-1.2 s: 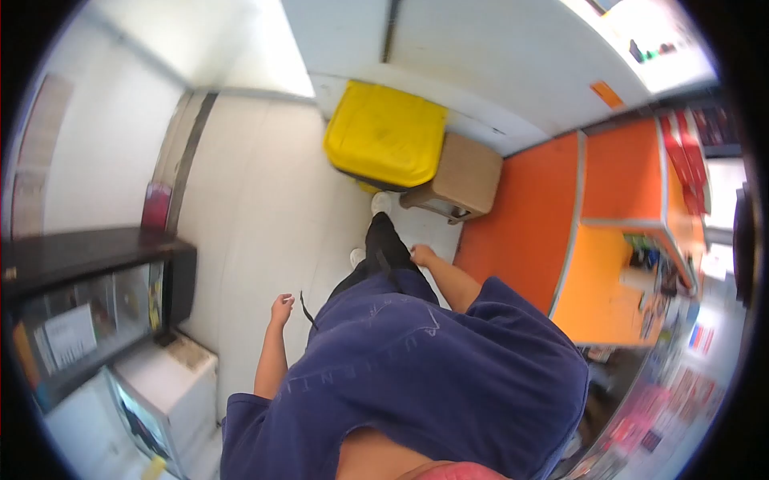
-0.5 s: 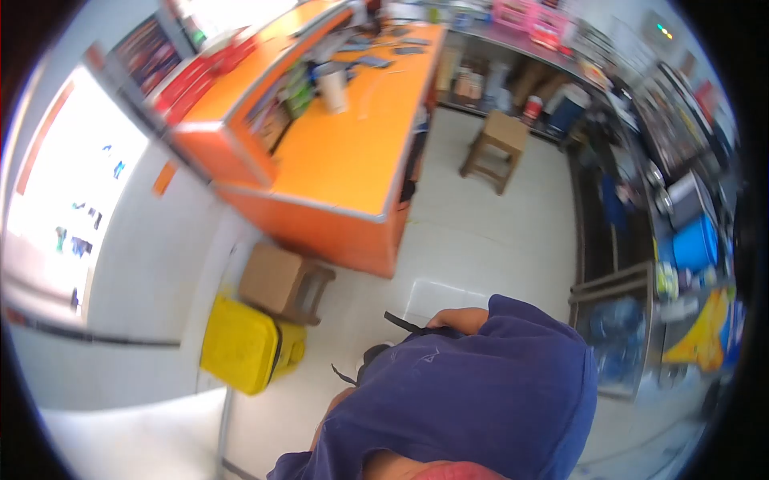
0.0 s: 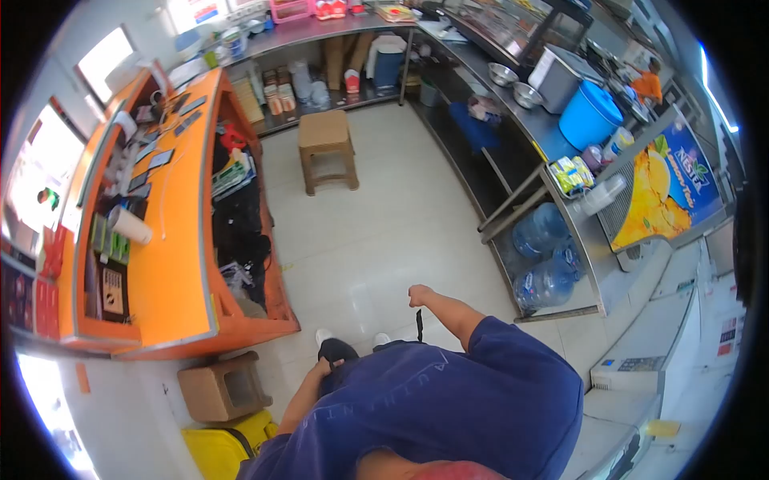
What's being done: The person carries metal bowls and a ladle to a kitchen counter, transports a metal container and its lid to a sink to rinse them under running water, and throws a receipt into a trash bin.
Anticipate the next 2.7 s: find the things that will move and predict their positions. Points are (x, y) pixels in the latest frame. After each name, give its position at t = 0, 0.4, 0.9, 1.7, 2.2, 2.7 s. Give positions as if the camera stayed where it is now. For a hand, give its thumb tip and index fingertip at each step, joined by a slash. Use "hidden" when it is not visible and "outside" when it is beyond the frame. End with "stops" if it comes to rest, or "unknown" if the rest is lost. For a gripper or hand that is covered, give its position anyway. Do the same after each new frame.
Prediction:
brown plastic stool: (326, 144) (326, 144) (326, 144) (326, 144) (309, 148) (291, 149)
left hand: (344, 361)/(336, 353) (361, 289)/(353, 274) (318, 213)/(321, 207) (372, 107)/(372, 108) (354, 126)/(352, 128) (338, 95)/(336, 97)
right hand: (414, 306)/(412, 296) (402, 250)/(402, 243) (407, 186)/(407, 184) (438, 112)/(439, 113) (445, 133)/(449, 136) (403, 103)/(403, 103)

